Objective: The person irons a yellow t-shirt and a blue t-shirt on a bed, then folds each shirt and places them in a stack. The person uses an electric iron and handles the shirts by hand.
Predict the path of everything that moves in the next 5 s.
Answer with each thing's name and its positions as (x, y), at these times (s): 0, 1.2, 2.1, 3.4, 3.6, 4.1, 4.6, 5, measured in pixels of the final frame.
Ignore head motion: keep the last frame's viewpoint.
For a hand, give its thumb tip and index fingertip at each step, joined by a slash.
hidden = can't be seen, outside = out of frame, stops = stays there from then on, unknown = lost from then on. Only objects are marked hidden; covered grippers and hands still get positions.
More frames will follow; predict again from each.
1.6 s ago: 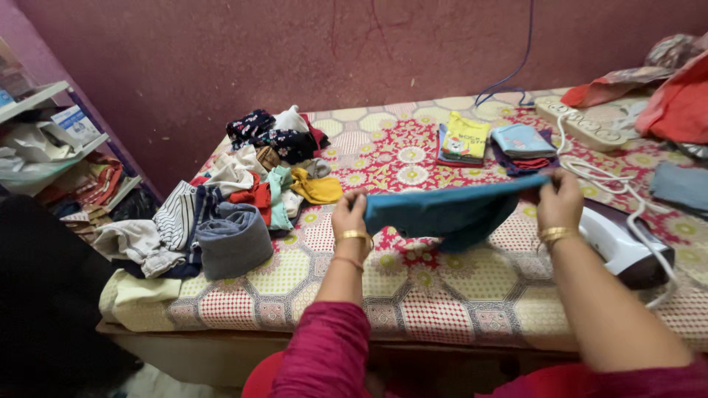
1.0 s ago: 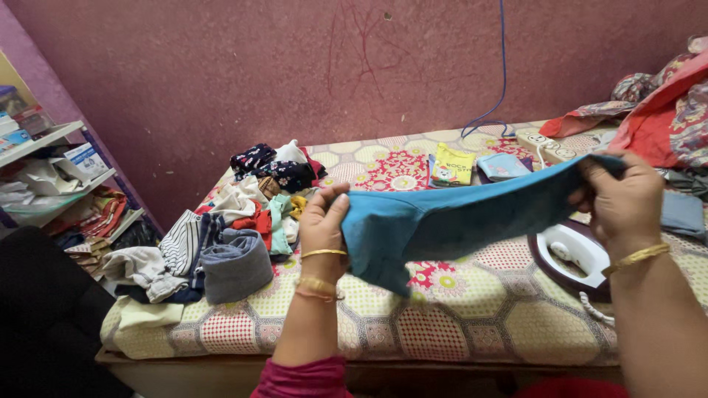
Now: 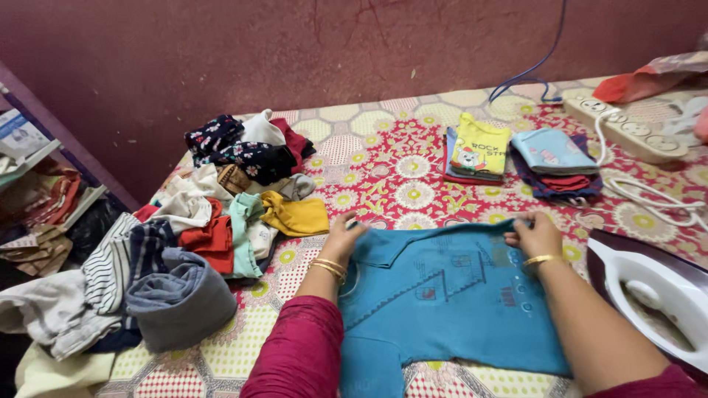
white and maroon electric iron: (658, 301) (658, 301) (642, 313) (592, 367) (541, 360) (385, 316) (351, 305) (374, 335)
left hand: (367, 225)/(360, 214) (411, 310)/(382, 278) (340, 330)/(317, 314) (340, 332)/(332, 303) (343, 337)/(341, 300) (316, 321)/(303, 299) (288, 318)/(281, 300) (285, 319)/(290, 303)
right hand: (520, 222)/(521, 220) (458, 309)/(488, 277) (629, 280)/(644, 269) (598, 344)/(607, 326) (543, 332)/(551, 314) (399, 285)/(403, 274) (358, 284)/(365, 269) (384, 312)/(385, 291)

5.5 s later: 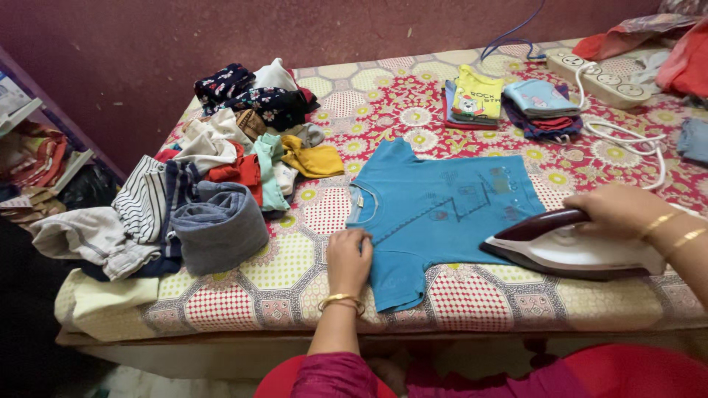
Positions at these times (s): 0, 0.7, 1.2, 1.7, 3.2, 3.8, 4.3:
white and maroon electric iron: (570, 245) (418, 189) (387, 175) (389, 183) (465, 157) (524, 160) (461, 161)
left hand: (368, 240)/(369, 237) (386, 238)/(363, 215) unknown
right hand: (568, 232)/(567, 220) (425, 165)/(425, 162) (387, 159)/(391, 150) (393, 160)/(397, 157) (464, 149)/(465, 134) (527, 149)/(524, 137) (457, 154)/(459, 143)

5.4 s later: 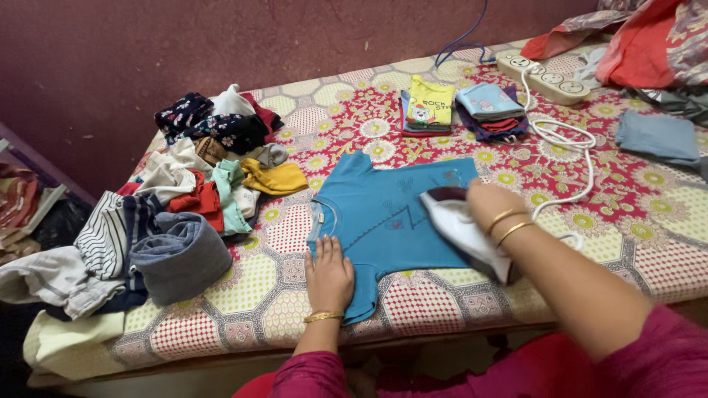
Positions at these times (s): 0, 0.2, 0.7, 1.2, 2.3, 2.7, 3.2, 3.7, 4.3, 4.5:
blue t-shirt: (398, 219) (398, 219) (398, 219) (404, 221) (409, 223) (414, 224) (406, 233) (407, 221) (396, 216) (395, 211)
white and maroon electric iron: (467, 227) (514, 214) (597, 187) (566, 202) stops
left hand: (346, 258)/(333, 237) (347, 259)/(333, 238) (345, 259)/(329, 237) (337, 261)/(316, 258) (310, 161)/(312, 161) (323, 176)/(325, 178) (327, 174)/(332, 176) (353, 192)/(345, 175) (301, 251)/(298, 243) (329, 271)/(311, 255)
right hand: (476, 202)/(481, 195) (531, 180)/(533, 180) (552, 190)/(561, 183) (479, 267)/(481, 244) (503, 153)/(500, 146) (476, 171)/(475, 163) (460, 171)/(464, 164) (424, 189)/(430, 167) (462, 229)/(475, 198) (465, 255)/(474, 218)

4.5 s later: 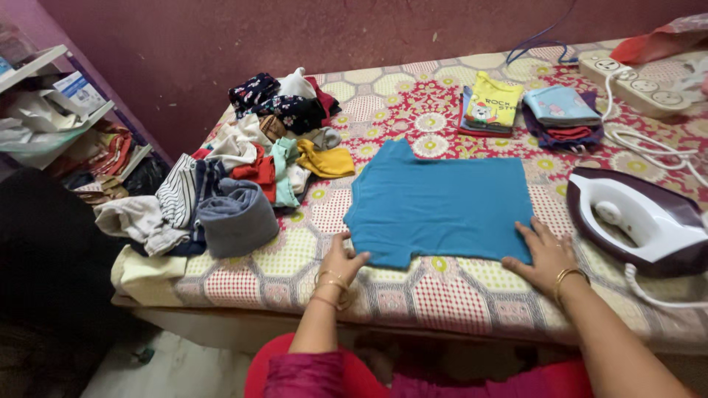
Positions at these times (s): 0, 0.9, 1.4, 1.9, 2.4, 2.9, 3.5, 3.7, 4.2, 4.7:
white and maroon electric iron: (635, 219) (635, 219) (635, 219) (556, 227) (493, 231) (423, 221) (380, 218) (386, 230) (518, 243) (493, 253)
left hand: (365, 256)/(350, 238) (401, 249)/(388, 227) (379, 260)/(359, 251) (362, 246)/(342, 235) (357, 256)/(356, 231) (347, 243)/(340, 224) (315, 231)/(313, 217) (310, 232)/(308, 218) (359, 240)/(358, 221) (376, 220)/(373, 204)
right hand: (505, 262)/(521, 225) (537, 266)/(531, 254) (571, 243)/(575, 229) (563, 213)/(564, 201) (493, 220)/(496, 205) (422, 211)/(426, 197) (376, 208)/(382, 194) (378, 218)/(384, 205) (513, 228)/(518, 218) (488, 240)/(493, 226)

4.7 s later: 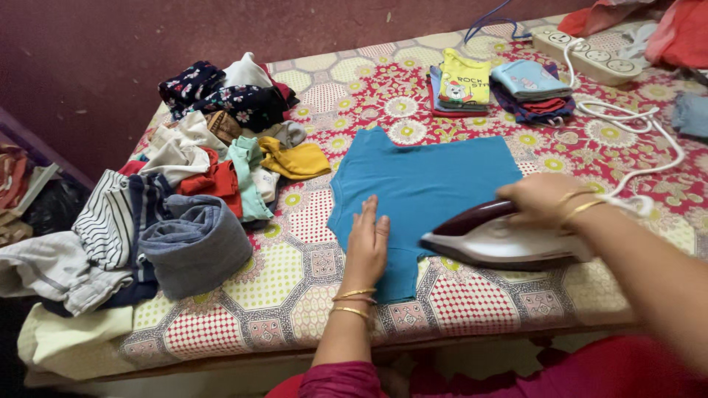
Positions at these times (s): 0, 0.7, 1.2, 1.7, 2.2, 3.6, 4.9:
white and maroon electric iron: (507, 238) (582, 230) (462, 187) (445, 168) (379, 166) (440, 197) (541, 150)
left hand: (378, 219)/(369, 200) (383, 227)/(360, 213) (384, 233)/(359, 213) (381, 228)/(348, 211) (380, 231)/(347, 213) (352, 204)/(331, 188) (377, 220)/(352, 202)
right hand: (507, 225)/(508, 209) (579, 219)/(582, 204) (467, 164)/(468, 159) (445, 160)/(443, 147) (386, 146)/(387, 141) (434, 179)/(438, 169) (547, 133)/(544, 124)

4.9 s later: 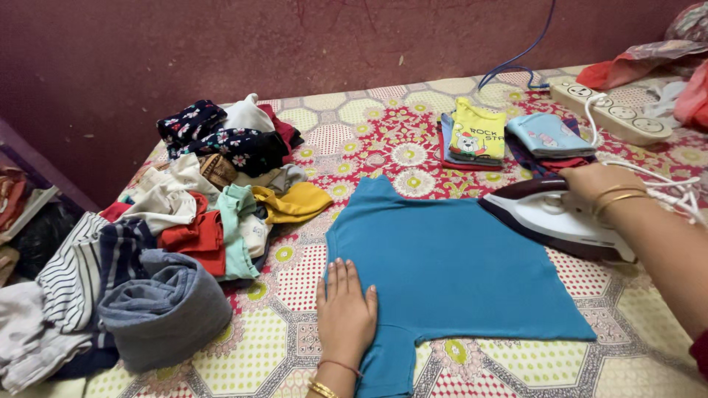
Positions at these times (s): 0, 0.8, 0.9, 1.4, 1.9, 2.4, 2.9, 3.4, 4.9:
white and maroon electric iron: (556, 218) (436, 195) (451, 194) (492, 196) (454, 219) (512, 328) (472, 241) (536, 218) (612, 303)
left hand: (371, 286)/(345, 261) (369, 285)/(342, 260) (369, 286)/(342, 260) (369, 286)/(341, 260) (366, 287)/(340, 260) (367, 292)/(343, 265) (366, 296)/(343, 268) (360, 296)/(336, 266) (360, 316)/(337, 287)
right hand: (564, 198)/(559, 187) (438, 183)/(438, 171) (454, 183)/(453, 170) (498, 187)/(497, 172) (458, 209)/(454, 195) (520, 302)/(513, 284) (486, 210)/(485, 208) (554, 192)/(559, 185) (618, 256)/(616, 250)

